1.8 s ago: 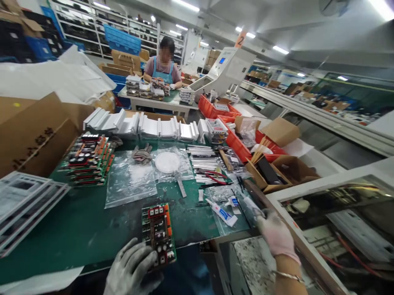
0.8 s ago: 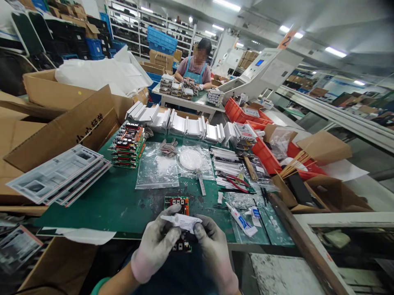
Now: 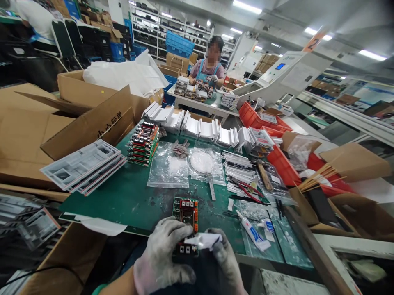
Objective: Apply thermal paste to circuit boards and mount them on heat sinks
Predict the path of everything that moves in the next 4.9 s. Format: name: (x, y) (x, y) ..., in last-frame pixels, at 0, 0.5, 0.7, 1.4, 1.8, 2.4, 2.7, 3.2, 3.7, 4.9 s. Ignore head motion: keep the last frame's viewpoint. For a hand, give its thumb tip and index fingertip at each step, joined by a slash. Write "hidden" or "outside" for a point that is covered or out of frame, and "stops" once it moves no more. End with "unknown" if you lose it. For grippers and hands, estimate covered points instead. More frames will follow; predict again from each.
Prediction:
white paste tube: (203, 241) (217, 212) (213, 209) (195, 212) (210, 215) (194, 227) (179, 224) (211, 235) (198, 257) (182, 279)
red and green circuit board: (186, 225) (186, 236) (186, 235) (186, 235) (187, 234) (186, 234) (188, 222) (187, 235) stops
left hand: (198, 279)/(193, 235) (188, 273)/(184, 243) (185, 264)/(182, 236) (187, 264)/(184, 238) (189, 266)/(184, 237) (188, 264)/(185, 235) (184, 256)/(180, 233) (190, 266)/(185, 235) (190, 264)/(186, 234) (186, 258)/(184, 235)
right hand: (216, 242)/(208, 234) (228, 211)/(220, 214) (221, 207)/(217, 203) (200, 216)/(196, 206) (214, 220)/(213, 211) (196, 243)/(190, 238) (177, 247)/(167, 240) (221, 244)/(218, 231) (207, 267)/(201, 254) outside

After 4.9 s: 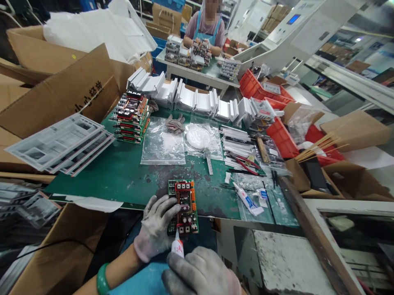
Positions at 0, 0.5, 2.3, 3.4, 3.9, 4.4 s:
white paste tube: (177, 247) (231, 215) (217, 191) (216, 207) (217, 214) (217, 219)
left hand: (183, 227)/(179, 208) (187, 236)/(185, 217) unknown
right hand: (171, 268)/(162, 274) (241, 221)/(242, 211) (224, 192)/(220, 186) (222, 211)/(219, 205) (225, 218)/(220, 211) (225, 224)/(222, 215)

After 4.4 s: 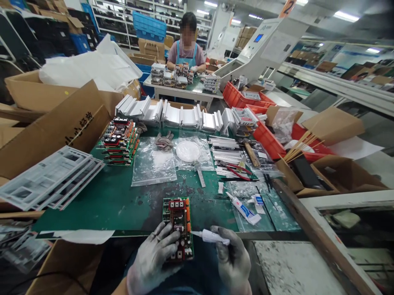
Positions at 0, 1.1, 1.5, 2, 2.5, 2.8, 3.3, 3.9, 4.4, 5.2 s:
white paste tube: (211, 237) (210, 206) (216, 205) (199, 200) (183, 204) (187, 205) (196, 223) (163, 224) (204, 238) (201, 269)
red and green circuit board: (178, 229) (160, 165) stops
red and green circuit board: (119, 132) (117, 134) (153, 192) (179, 232) (180, 232) (180, 232) (180, 232) (179, 217) (180, 230) (181, 230)
left hand: (180, 257)/(179, 248) (112, 146)/(112, 138) (156, 223)/(158, 206) (182, 266)/(172, 229) (177, 257)/(174, 233) (177, 257)/(174, 233) (178, 257)/(173, 232) (176, 252)/(171, 229) (180, 258)/(175, 231) (181, 257)/(175, 231)
right hand: (219, 241)/(216, 232) (219, 206)/(216, 197) (227, 205)/(221, 197) (205, 200)/(204, 196) (187, 204)/(187, 199) (190, 203)/(189, 200) (202, 231)/(201, 227) (164, 243)/(158, 242) (214, 242)/(213, 233) (209, 282)/(209, 268)

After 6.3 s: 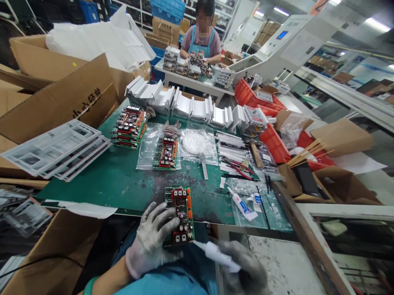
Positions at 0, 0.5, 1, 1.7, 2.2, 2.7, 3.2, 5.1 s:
white paste tube: (217, 256) (211, 194) (209, 196) (210, 203) (212, 214) (212, 216) (212, 223) (211, 196)
red and green circuit board: (179, 216) (178, 215) (178, 215) (179, 215) (178, 215) (180, 215) (179, 215) (166, 147)
red and green circuit board: (130, 123) (130, 123) (130, 123) (130, 123) (130, 123) (130, 123) (130, 123) (178, 213)
left hand: (182, 246)/(179, 221) (177, 240)/(181, 229) (178, 240)/(181, 230) (178, 240)/(180, 230) (178, 242)/(180, 231) (178, 240)/(181, 232) (178, 241)/(180, 231) (178, 243)/(184, 242)
right hand: (226, 262)/(225, 252) (218, 195)/(216, 191) (216, 197)/(215, 194) (217, 203)/(216, 200) (218, 215)/(217, 211) (220, 218)/(218, 214) (219, 226)/(218, 221) (221, 196)/(219, 195)

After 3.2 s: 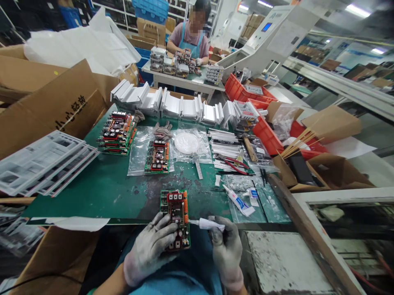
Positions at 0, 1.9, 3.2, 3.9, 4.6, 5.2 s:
white paste tube: (208, 225) (206, 197) (195, 205) (162, 213) (198, 231) (197, 247)
red and green circuit board: (175, 220) (158, 151) stops
red and green circuit board: (118, 129) (172, 219) (175, 219) (175, 205) (176, 218) (176, 218)
left hand: (175, 247)/(176, 237) (173, 251)/(180, 248) (180, 243)/(171, 218) (171, 235)/(168, 215) (178, 241)/(171, 218) (177, 240)/(171, 216)
right hand: (215, 227)/(214, 222) (215, 196)/(214, 195) (200, 209)/(200, 206) (162, 230)/(154, 231) (209, 232)/(209, 226) (206, 259)/(206, 250)

